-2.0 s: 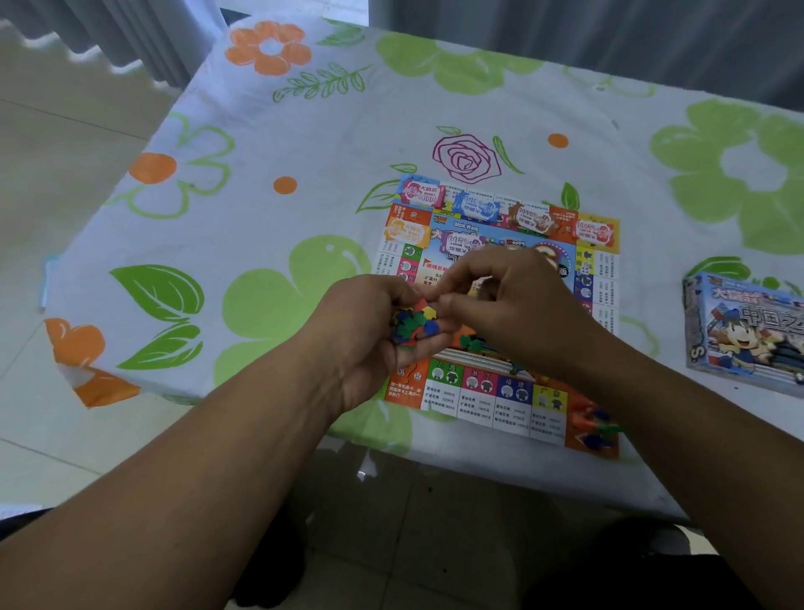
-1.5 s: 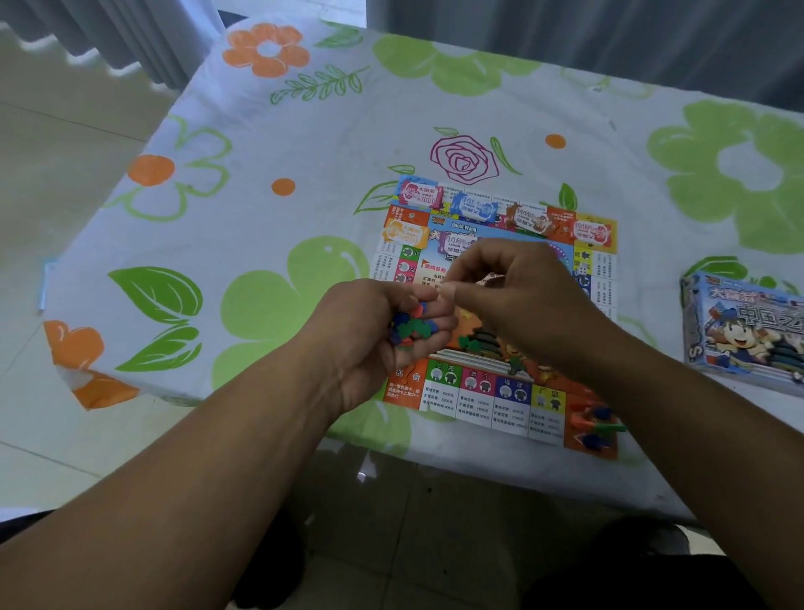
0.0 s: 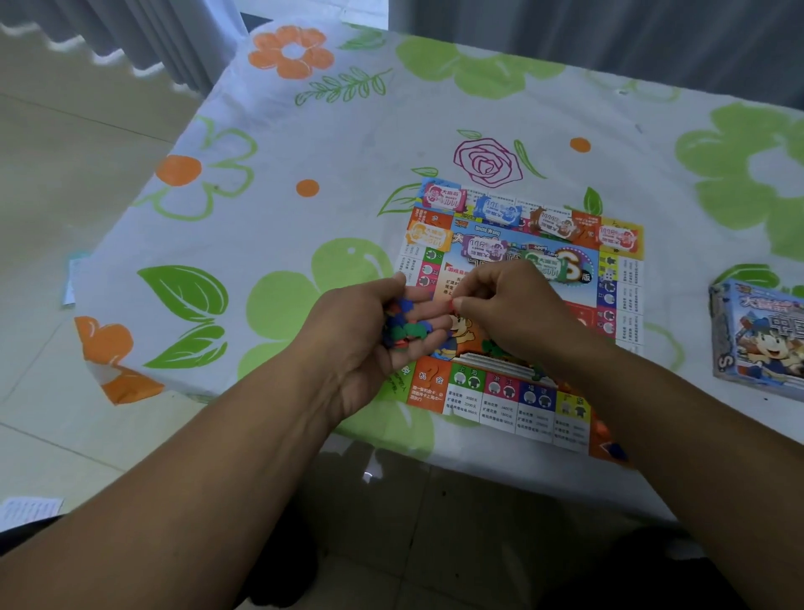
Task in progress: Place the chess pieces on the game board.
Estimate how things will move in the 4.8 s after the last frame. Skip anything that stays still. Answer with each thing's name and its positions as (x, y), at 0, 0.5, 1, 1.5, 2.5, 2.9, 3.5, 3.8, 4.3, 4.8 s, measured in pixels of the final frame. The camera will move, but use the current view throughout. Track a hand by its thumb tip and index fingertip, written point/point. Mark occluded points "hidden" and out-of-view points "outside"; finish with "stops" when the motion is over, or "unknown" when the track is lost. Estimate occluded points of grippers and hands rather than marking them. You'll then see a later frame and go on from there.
handful of small colored game pieces: (403, 325) (418, 328) (390, 324) (401, 328) (414, 326) (414, 323) (416, 324) (415, 323) (424, 327) (417, 329)
small green game piece: hidden hidden hidden hidden (466, 313) (488, 346) (488, 342) (488, 342) hidden hidden
left hand: (405, 282)/(433, 298) (416, 304)/(443, 297) (384, 297)/(420, 293) (395, 301)/(431, 299) (410, 298)/(438, 298) (412, 296)/(440, 295) (420, 298)/(442, 298) (415, 296)/(440, 294) (424, 304)/(457, 301) (422, 309)/(451, 306)
right hand: (457, 299)/(455, 306) (427, 312)/(419, 299) (457, 296)/(459, 299) (435, 303)/(431, 300) (474, 307)/(468, 311) (488, 347)/(493, 354) (510, 334)/(500, 337) (505, 328)/(477, 321) (457, 319)/(449, 303) (463, 304)/(468, 305)

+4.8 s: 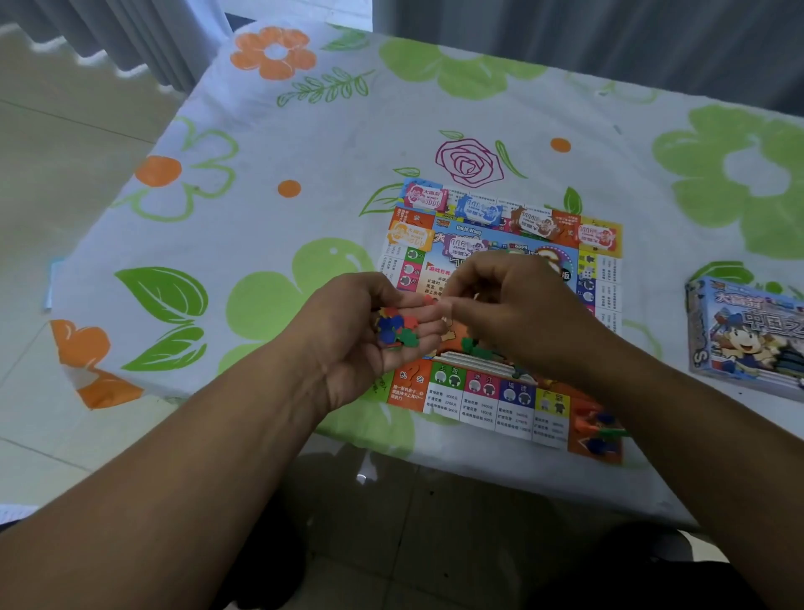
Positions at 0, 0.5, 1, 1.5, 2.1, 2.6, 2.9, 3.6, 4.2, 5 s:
handful of small colored game pieces: (396, 328) (366, 323) (393, 325) (380, 327) (385, 325) (406, 327) (411, 327) (412, 326) (419, 329) (429, 334)
small green game piece: hidden hidden hidden hidden hidden hidden (459, 308) (469, 343) hidden hidden
left hand: (400, 308)/(429, 305) (363, 302)/(391, 294) (392, 300)/(422, 303) (382, 308)/(410, 298) (378, 315)/(415, 303) (408, 313)/(446, 305) (415, 311)/(452, 302) (413, 312)/(446, 302) (423, 316)/(463, 310) (437, 322)/(463, 311)
right hand: (441, 303)/(446, 303) (433, 328)/(425, 330) (412, 317)/(402, 306) (442, 292)/(441, 297) (417, 291)/(415, 289) (431, 325)/(425, 313) (461, 315)/(447, 304) (472, 342)/(467, 340) (443, 332)/(443, 324) (450, 320)/(443, 319)

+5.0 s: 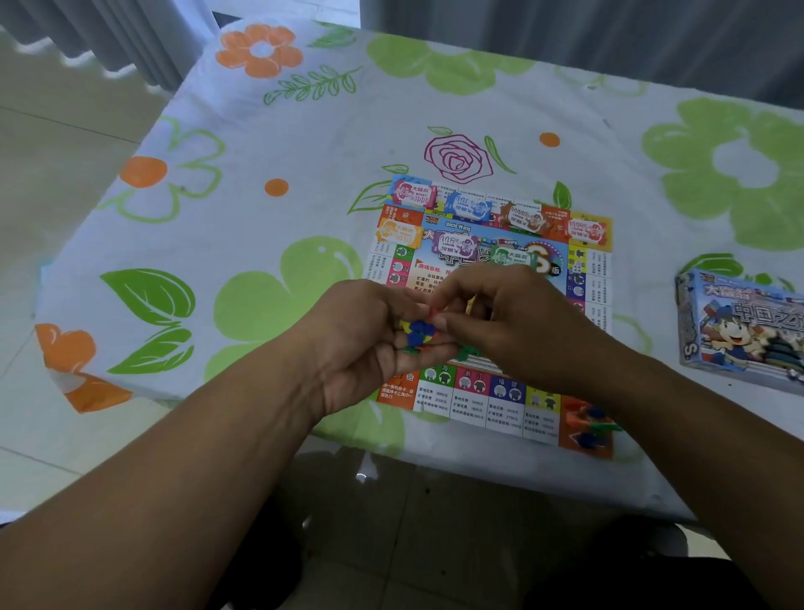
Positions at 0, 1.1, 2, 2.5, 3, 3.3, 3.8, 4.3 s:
handful of small colored game pieces: (417, 332) (357, 310) (378, 314) (407, 313) (413, 308) (396, 308) (361, 307) (375, 305)
left hand: (424, 319)/(451, 307) (355, 293)/(389, 279) (372, 292)/(412, 282) (413, 296)/(444, 295) (411, 293)/(442, 288) (391, 293)/(429, 282) (360, 303)/(393, 284) (376, 300)/(408, 281)
right hand: (437, 317)/(430, 317) (467, 276)/(469, 277) (392, 288)/(395, 287) (414, 315)/(412, 306) (427, 289)/(426, 294) (443, 265)/(447, 271) (434, 289)/(431, 293) (402, 318)/(395, 301)

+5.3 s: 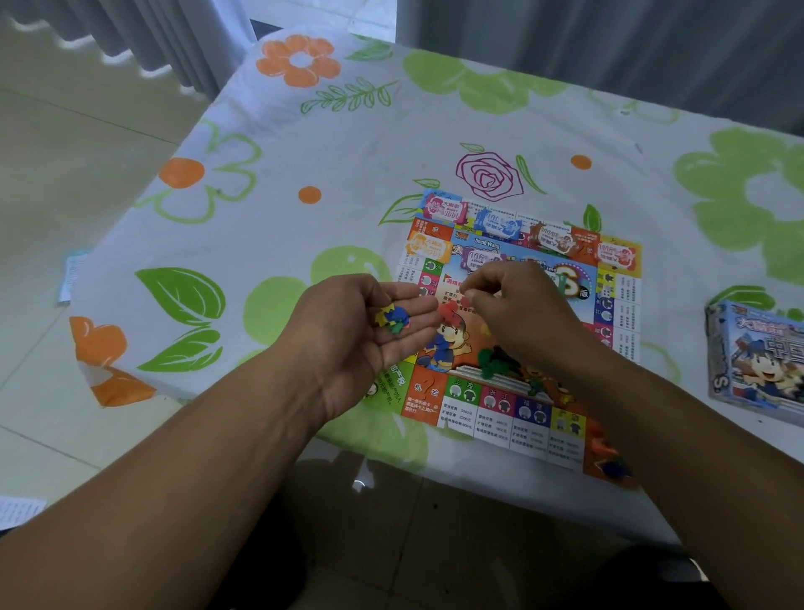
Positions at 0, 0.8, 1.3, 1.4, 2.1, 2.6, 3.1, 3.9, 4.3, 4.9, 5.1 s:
handful of small colored game pieces: (392, 318) (413, 322) (412, 319) (412, 321) (386, 310) (394, 311) (426, 316) (452, 327) (456, 329) (433, 331) (411, 325)
small blue game piece: hidden hidden (434, 298) (436, 298) (449, 337) hidden hidden hidden hidden hidden hidden
left hand: (386, 311)/(427, 298) (409, 320)/(451, 307) (402, 309)/(442, 298) (400, 311)/(443, 299) (386, 301)/(406, 287) (394, 301)/(416, 288) (419, 308)/(453, 292) (454, 296)/(485, 304) (459, 284)/(494, 305) (426, 290)/(458, 304) (410, 310)/(439, 301)
right hand: (467, 286)/(458, 292) (430, 324)/(422, 311) (445, 288)/(434, 296) (447, 287)/(437, 295) (458, 333)/(449, 337) (451, 340)/(445, 333) (480, 349)/(484, 357) (456, 332)/(445, 309) (453, 336)/(438, 315) (486, 275)/(485, 272) (496, 281)/(495, 282)

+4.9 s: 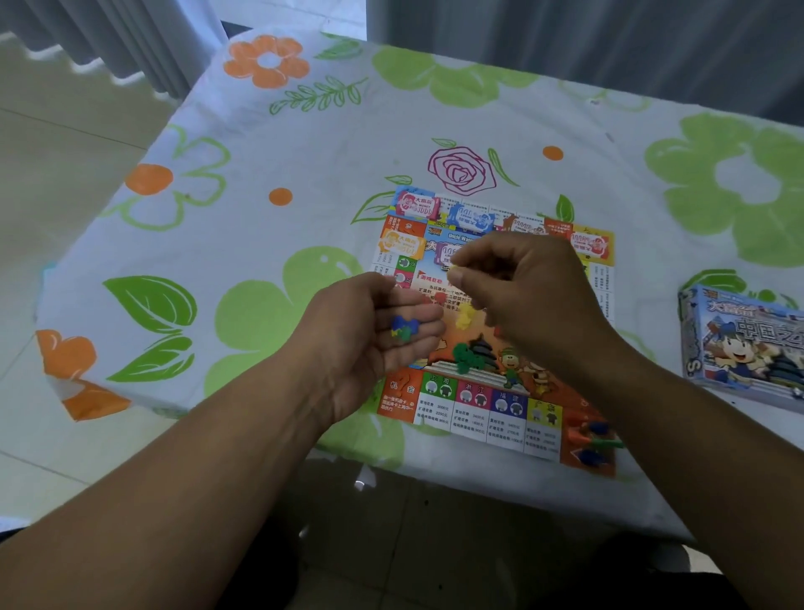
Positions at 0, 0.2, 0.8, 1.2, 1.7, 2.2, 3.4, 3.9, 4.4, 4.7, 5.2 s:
handful of small colored game pieces: (403, 328) (381, 323) (400, 325) (412, 323) (421, 322) (423, 321) (400, 329) (405, 321) (397, 326) (404, 329) (405, 327)
small yellow game piece: hidden hidden hidden hidden hidden (428, 296) (434, 289) (472, 295) hidden hidden hidden
small green game piece: hidden hidden hidden hidden hidden hidden hidden (431, 297) (427, 302) (433, 306) (457, 353)
left hand: (394, 287)/(427, 300) (378, 308)/(408, 297) (388, 326)/(417, 301) (395, 320)/(436, 302) (402, 331)/(439, 314) (409, 329)/(441, 305) (430, 312)/(437, 304) (423, 306)/(429, 303) (418, 312)/(425, 303) (427, 315)/(431, 309) (417, 306)/(427, 309)
right hand: (453, 269)/(451, 267) (465, 276)/(465, 277) (475, 276)/(473, 289) (425, 324)/(418, 303) (429, 327)/(419, 313) (428, 303)/(428, 304) (440, 289)/(439, 295) (477, 285)/(475, 296) (479, 281)/(475, 301) (438, 293)/(440, 303) (456, 344)/(454, 353)

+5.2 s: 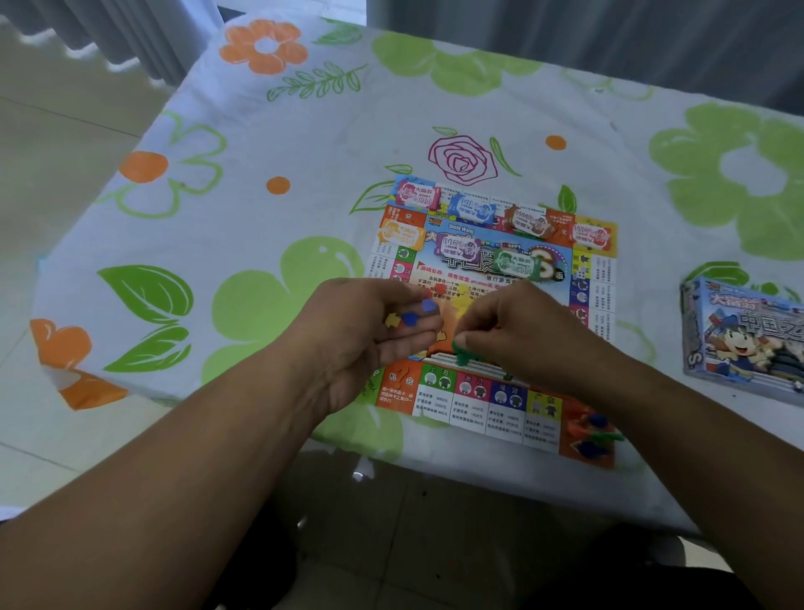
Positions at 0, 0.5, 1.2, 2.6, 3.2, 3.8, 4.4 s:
handful of small colored game pieces: (404, 318) (400, 323) (403, 317) (375, 307) (352, 301) (353, 304) (342, 304)
left hand: (416, 297)/(427, 300) (406, 310)/(425, 303) (401, 331)/(421, 303) (367, 314)/(406, 296) (347, 300)/(379, 285) (351, 307)/(382, 286) (342, 305)/(373, 285)
right hand: (456, 336)/(454, 344) (425, 307)/(420, 300) (419, 321)/(408, 312) (400, 301)/(399, 304) (434, 290)/(437, 307) (433, 284)/(436, 292) (421, 282)/(427, 281)

